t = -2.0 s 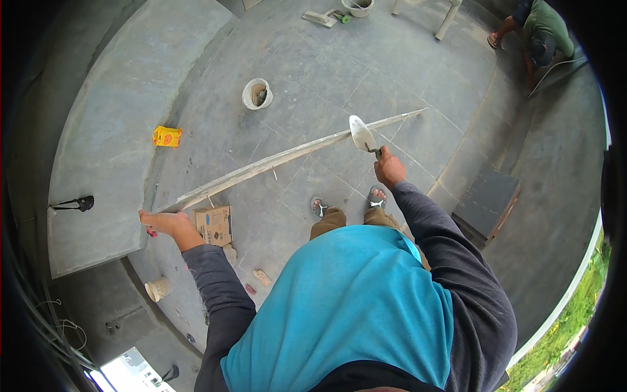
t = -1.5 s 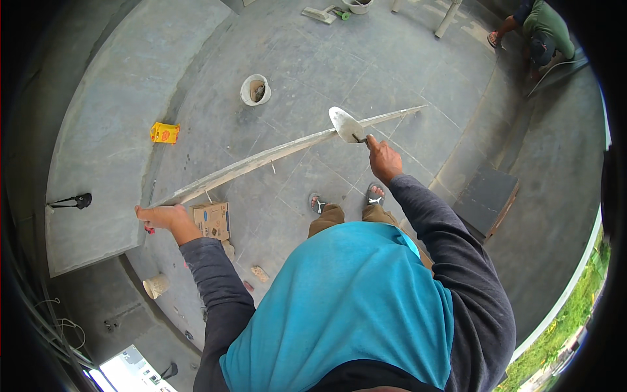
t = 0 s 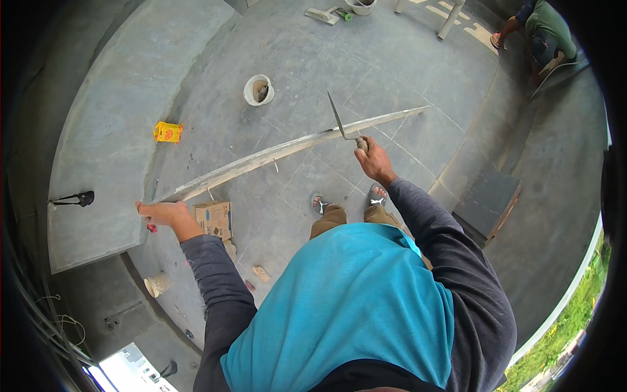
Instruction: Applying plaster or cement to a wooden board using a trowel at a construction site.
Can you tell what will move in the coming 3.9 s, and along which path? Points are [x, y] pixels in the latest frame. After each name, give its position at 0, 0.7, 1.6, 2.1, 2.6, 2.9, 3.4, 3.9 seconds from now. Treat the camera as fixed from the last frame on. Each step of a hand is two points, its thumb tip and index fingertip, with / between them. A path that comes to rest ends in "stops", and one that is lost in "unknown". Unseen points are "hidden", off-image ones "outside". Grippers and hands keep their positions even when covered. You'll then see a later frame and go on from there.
steel trowel with wooden handle: [343, 131] [349, 135] [328, 128] [319, 128] [319, 130] [314, 127] stops
right hand: [359, 145]/[362, 137] [367, 156]/[370, 149] [346, 153]/[352, 145] [338, 155]/[346, 145] stops

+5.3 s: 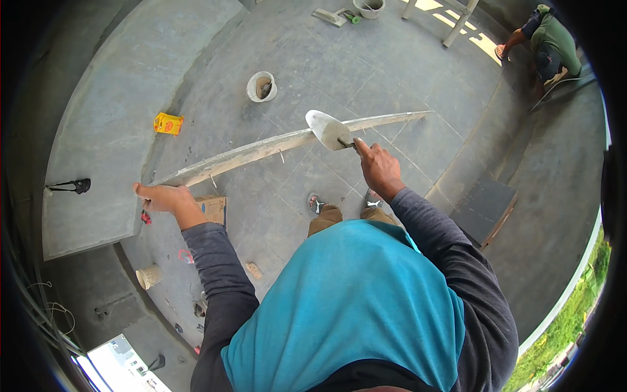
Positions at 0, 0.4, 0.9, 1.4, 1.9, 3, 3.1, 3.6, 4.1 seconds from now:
steel trowel with wooden handle: [334, 134] [349, 130] [338, 126] [332, 120] [334, 120] [343, 137] [334, 141] [333, 138] [338, 137]
right hand: [370, 152]/[362, 140] [374, 151]/[364, 136] [370, 145]/[361, 131] [347, 139]/[350, 136] [344, 146]/[345, 143] [368, 157]/[367, 144] [366, 156]/[364, 148] [359, 156]/[353, 145] [363, 157]/[357, 141]

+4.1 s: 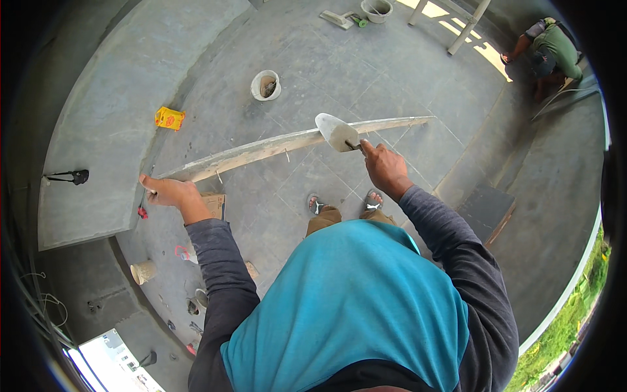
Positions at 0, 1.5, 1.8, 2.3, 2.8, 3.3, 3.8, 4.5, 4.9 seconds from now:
steel trowel with wooden handle: [343, 137] [367, 144] [390, 134] [371, 132] [376, 130] [384, 126] [376, 127] stops
long narrow wooden board with nails: [293, 142] [302, 149] [304, 150] [305, 149] [303, 153] [303, 151] [303, 147] [305, 139] [305, 140]
left hand: [141, 173]/[150, 183] [146, 191]/[154, 196] [144, 192]/[153, 196] [144, 192]/[151, 196] [146, 196]/[152, 201] [147, 196]/[151, 197] [145, 188]/[148, 192] [140, 177]/[147, 184] [141, 177]/[149, 186]
right hand: [367, 158]/[362, 142] [378, 163]/[380, 157] [386, 153]/[389, 152] [376, 157]/[381, 150] [378, 153]/[383, 148] [381, 152]/[385, 147] [380, 149]/[385, 143] stops

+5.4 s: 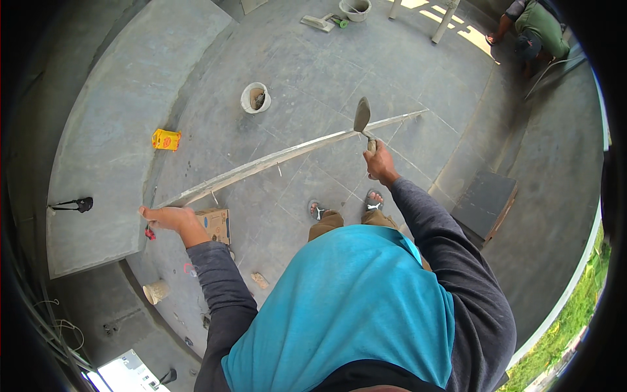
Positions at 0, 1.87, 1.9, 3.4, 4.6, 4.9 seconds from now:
steel trowel with wooden handle: [362, 122] [350, 140] [353, 140] [377, 129] [285, 170] [286, 179]
long narrow wooden board with nails: hidden [293, 150] [294, 149] [293, 155] [251, 171] [251, 189]
right hand: [366, 151]/[372, 141] [372, 166]/[371, 149] [373, 165]/[373, 148] [395, 143]/[394, 140] [310, 200]/[315, 181] [305, 210]/[315, 195]

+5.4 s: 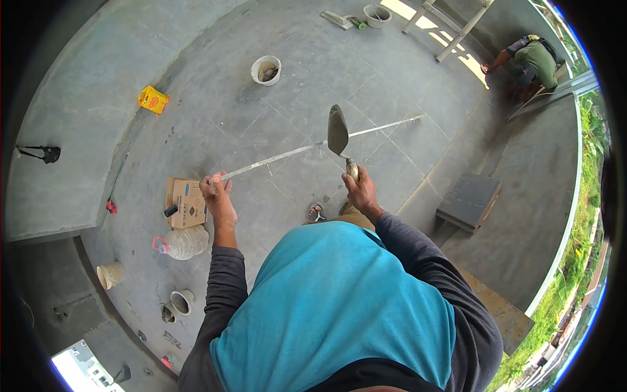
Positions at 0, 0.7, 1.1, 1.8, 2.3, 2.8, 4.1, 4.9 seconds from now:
steel trowel with wooden handle: [339, 139] [350, 146] [354, 150] [342, 142] [340, 136] [342, 149] [343, 151] [342, 145]
right hand: [344, 173]/[352, 166] [361, 176]/[368, 166] [378, 176]/[372, 157] [358, 168]/[360, 160] [355, 162]/[354, 159] [374, 172]/[367, 156] [373, 173]/[364, 157] [360, 167]/[361, 151]

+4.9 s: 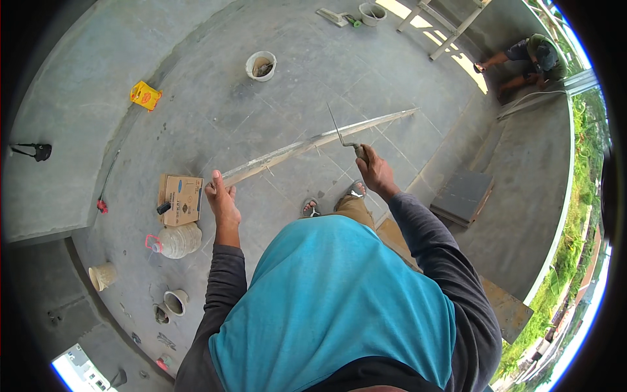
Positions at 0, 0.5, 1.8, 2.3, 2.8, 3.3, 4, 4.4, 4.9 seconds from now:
steel trowel with wooden handle: [341, 138] [333, 129] [337, 146] [341, 147] [338, 149] [322, 151] [313, 153] [318, 154] [326, 150]
left hand: [212, 170]/[216, 173] [215, 170]/[218, 175] [216, 176]/[221, 182] stops
right hand: [360, 160]/[360, 144] [350, 156]/[350, 150] [368, 168]/[363, 154] [372, 165]/[364, 150] [369, 167]/[363, 151] [350, 173]/[352, 159] [343, 175]/[344, 160] [349, 173]/[352, 159] [352, 172]/[354, 159]

